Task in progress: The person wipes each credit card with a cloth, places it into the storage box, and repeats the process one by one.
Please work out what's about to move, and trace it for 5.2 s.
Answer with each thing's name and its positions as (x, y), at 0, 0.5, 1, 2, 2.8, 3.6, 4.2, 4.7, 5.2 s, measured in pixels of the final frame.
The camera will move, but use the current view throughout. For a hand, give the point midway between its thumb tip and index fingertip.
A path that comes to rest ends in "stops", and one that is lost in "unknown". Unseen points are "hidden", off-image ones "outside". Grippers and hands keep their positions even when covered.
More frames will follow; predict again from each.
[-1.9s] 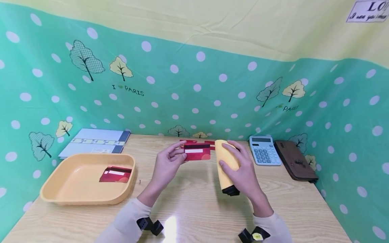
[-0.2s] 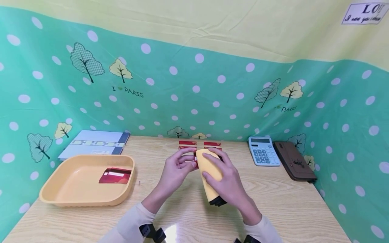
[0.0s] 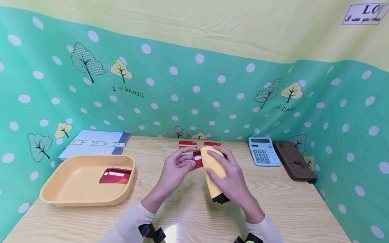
folded yellow cloth with black edge: (215, 174) (226, 168) (231, 165) (232, 165) (232, 165) (233, 164) (235, 163) (239, 162) (239, 163)
red credit card: (198, 159) (202, 156) (197, 152) (134, 158) (116, 170) (119, 173) (120, 178) stops
left hand: (193, 157) (191, 156) (182, 151) (116, 152) (98, 166) (104, 168) (119, 162) (156, 155) (174, 144)
right hand: (205, 163) (219, 155) (225, 152) (226, 152) (226, 152) (227, 151) (229, 150) (233, 149) (232, 149)

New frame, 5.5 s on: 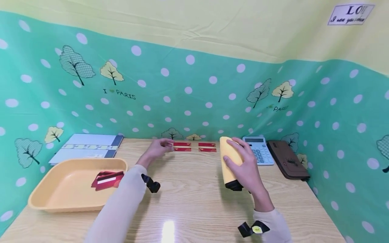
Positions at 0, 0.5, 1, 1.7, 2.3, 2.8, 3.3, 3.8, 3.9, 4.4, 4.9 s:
folded yellow cloth with black edge: (231, 163) (231, 163) (231, 163) (232, 164) (230, 164) (224, 165) (219, 168) (218, 167) (218, 167) (209, 173) (207, 174)
red credit card: (182, 146) (182, 146) (182, 146) (182, 146) (185, 141) (187, 149) (189, 152) (193, 151) (194, 151) (192, 157) (190, 157)
left hand: (171, 146) (173, 146) (173, 146) (173, 147) (175, 142) (176, 149) (179, 152) (184, 152) (185, 152) (190, 157) (191, 157)
right hand: (224, 150) (224, 150) (224, 150) (224, 150) (222, 151) (217, 153) (212, 156) (210, 156) (209, 156) (200, 162) (198, 163)

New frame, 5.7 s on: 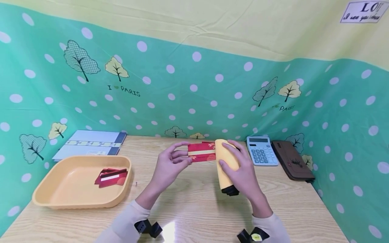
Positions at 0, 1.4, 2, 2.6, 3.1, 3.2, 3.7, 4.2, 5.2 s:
folded yellow cloth with black edge: (227, 167) (229, 166) (229, 166) (229, 166) (229, 166) (229, 166) (228, 164) (226, 166) (219, 170)
red credit card: (202, 152) (195, 144) (193, 145) (190, 144) (193, 147) (193, 147) (196, 149) (198, 150) (199, 155)
left hand: (189, 153) (182, 147) (179, 147) (178, 147) (179, 147) (180, 148) (182, 148) (184, 150) (191, 155)

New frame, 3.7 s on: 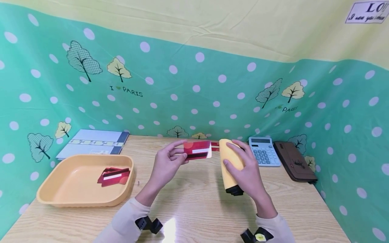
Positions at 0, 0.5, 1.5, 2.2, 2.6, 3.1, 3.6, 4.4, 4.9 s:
folded yellow cloth with black edge: (230, 166) (228, 168) (221, 172) (212, 178) (213, 177) (222, 172) (230, 168) (231, 167) hidden
red credit card: (198, 150) (200, 151) (201, 156) (197, 159) (197, 159) (201, 158) (203, 156) (159, 156) (126, 159)
left hand: (184, 149) (186, 151) (193, 156) (196, 159) (196, 159) (193, 157) (189, 155) (142, 154) (106, 158)
right hand: (224, 154) (222, 155) (211, 161) (203, 167) (204, 166) (213, 160) (223, 155) (224, 154) unknown

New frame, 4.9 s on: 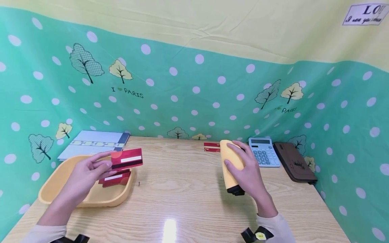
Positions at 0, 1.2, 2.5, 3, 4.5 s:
folded yellow cloth with black edge: hidden (233, 167) (237, 166) (242, 164) (248, 162)
red credit card: (127, 159) (116, 172) (116, 182) stops
left hand: (107, 158) (100, 171) (104, 166) (141, 153) (200, 149)

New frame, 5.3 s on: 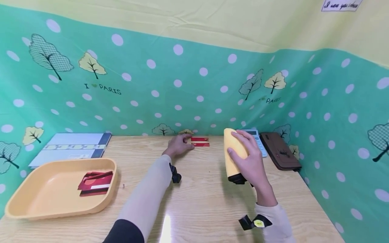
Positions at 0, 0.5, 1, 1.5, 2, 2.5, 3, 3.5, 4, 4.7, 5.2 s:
folded yellow cloth with black edge: (235, 155) (235, 155) (236, 155) (237, 155) (236, 156) (231, 157) (222, 162) (216, 164) (213, 166) (208, 168) (202, 172)
red credit card: (200, 142) (200, 142) (199, 143) (198, 143) (197, 143) (193, 143) (178, 148) (184, 151) (186, 152) (187, 153) (185, 156)
left hand: (191, 142) (192, 142) (191, 144) (190, 144) (189, 144) (183, 143) (168, 147) (173, 150) (175, 150) (181, 153) (184, 156)
right hand: (228, 142) (229, 141) (230, 141) (230, 141) (230, 142) (225, 143) (215, 148) (209, 152) (204, 154) (198, 157) (192, 161)

